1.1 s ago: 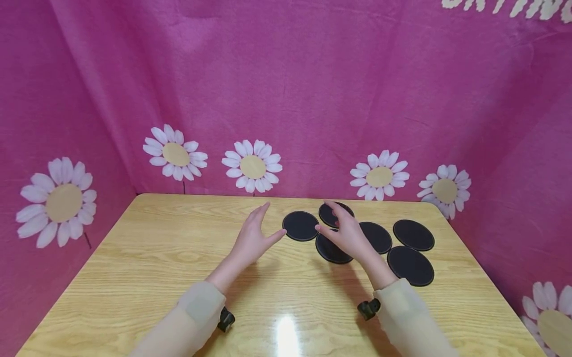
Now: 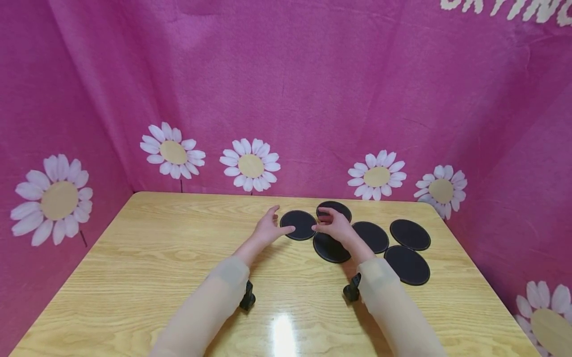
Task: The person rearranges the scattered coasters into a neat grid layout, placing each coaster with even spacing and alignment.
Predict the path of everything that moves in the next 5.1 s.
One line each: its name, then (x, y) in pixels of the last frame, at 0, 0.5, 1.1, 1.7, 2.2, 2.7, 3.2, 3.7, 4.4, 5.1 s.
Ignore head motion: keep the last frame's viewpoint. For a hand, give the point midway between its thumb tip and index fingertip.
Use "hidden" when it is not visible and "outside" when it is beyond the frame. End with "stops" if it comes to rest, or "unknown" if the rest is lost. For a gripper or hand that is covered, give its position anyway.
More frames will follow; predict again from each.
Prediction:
round black coaster: (298, 225) (298, 225) (297, 224) (297, 223) (295, 225) (294, 225) (290, 217) (283, 214) (268, 219) (249, 231)
left hand: (290, 214) (290, 219) (291, 222) (289, 222) (289, 219) (288, 217) (281, 208) (275, 204) (259, 207) (242, 220)
right hand: (318, 215) (316, 218) (314, 219) (313, 216) (312, 218) (310, 218) (307, 211) (300, 207) (288, 212) (271, 224)

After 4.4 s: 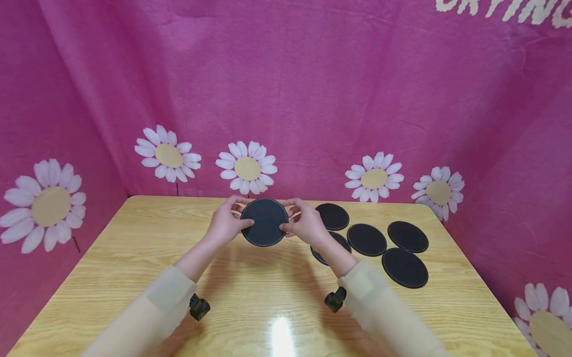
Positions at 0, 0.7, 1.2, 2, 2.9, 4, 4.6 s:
round black coaster: (265, 222) (245, 235) (241, 244) (240, 251) (244, 253) stops
left hand: (256, 210) (238, 223) (235, 232) (236, 239) (240, 242) (243, 231) (257, 226)
right hand: (285, 215) (268, 227) (263, 236) (262, 245) (264, 246) (275, 239) (293, 231)

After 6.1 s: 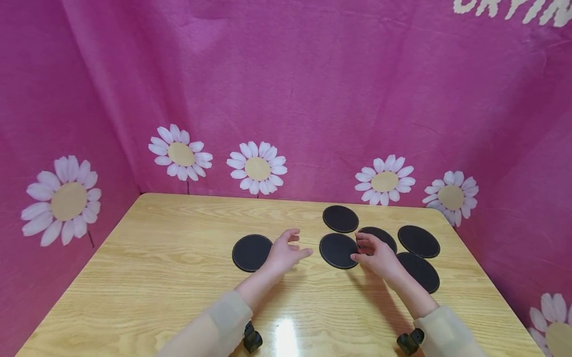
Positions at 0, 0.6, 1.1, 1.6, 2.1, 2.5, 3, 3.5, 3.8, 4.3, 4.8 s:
round black coaster: (340, 251) (340, 251) (340, 251) (340, 250) (336, 250) (330, 253) (325, 254) (318, 251) (311, 248) (300, 250) (297, 251)
left hand: (309, 237) (323, 243) (325, 246) (326, 247) (325, 245) (321, 240) (317, 243) (310, 241) (304, 238) (294, 239) (291, 240)
right hand: (353, 242) (357, 246) (357, 247) (351, 245) (350, 246) (346, 245) (340, 246) (334, 243) (328, 242) (317, 244) (312, 245)

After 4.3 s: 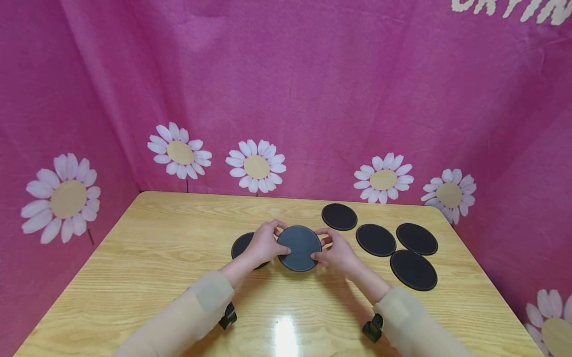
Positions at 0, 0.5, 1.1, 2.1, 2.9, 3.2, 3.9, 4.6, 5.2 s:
left hand: (293, 237) (290, 238) (287, 243) (286, 244) (287, 238) (291, 237) (307, 236) (332, 240) (350, 246)
right hand: (315, 242) (311, 243) (311, 246) (310, 247) (316, 243) (323, 239) (351, 228) (387, 227) (407, 235)

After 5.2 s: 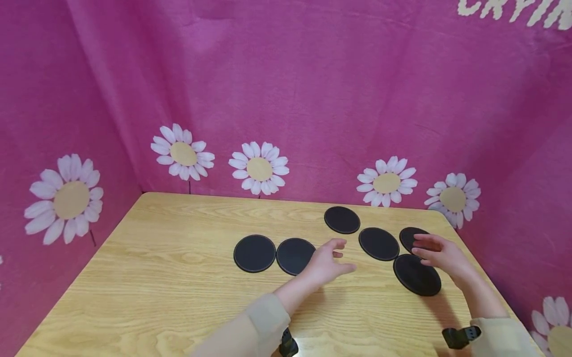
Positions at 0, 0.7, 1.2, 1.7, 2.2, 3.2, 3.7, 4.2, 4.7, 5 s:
round black coaster: (417, 275) (417, 275) (417, 275) (412, 275) (406, 277) (406, 277) (400, 271) (390, 266) (379, 259) (369, 256)
left hand: (353, 250) (367, 261) (378, 264) (384, 268) (388, 274) (389, 275) (382, 265) (371, 256) (362, 248) (353, 246)
right hand: (411, 239) (423, 252) (426, 257) (422, 257) (415, 259) (412, 262) (407, 258) (400, 252) (390, 245) (382, 244)

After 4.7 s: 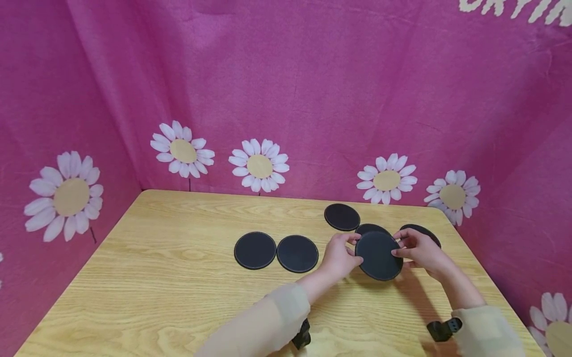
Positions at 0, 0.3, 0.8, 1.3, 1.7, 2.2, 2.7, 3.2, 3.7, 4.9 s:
round black coaster: (379, 256) (369, 253) (354, 250) (345, 252) (343, 251) (343, 254) (341, 257) stops
left hand: (362, 245) (353, 243) (340, 238) (333, 239) (331, 239) (330, 240) (327, 241) (327, 242) (327, 242) (329, 224)
right hand: (390, 242) (382, 241) (368, 241) (360, 244) (358, 245) (359, 248) (357, 252) (356, 252) (356, 251) (355, 218)

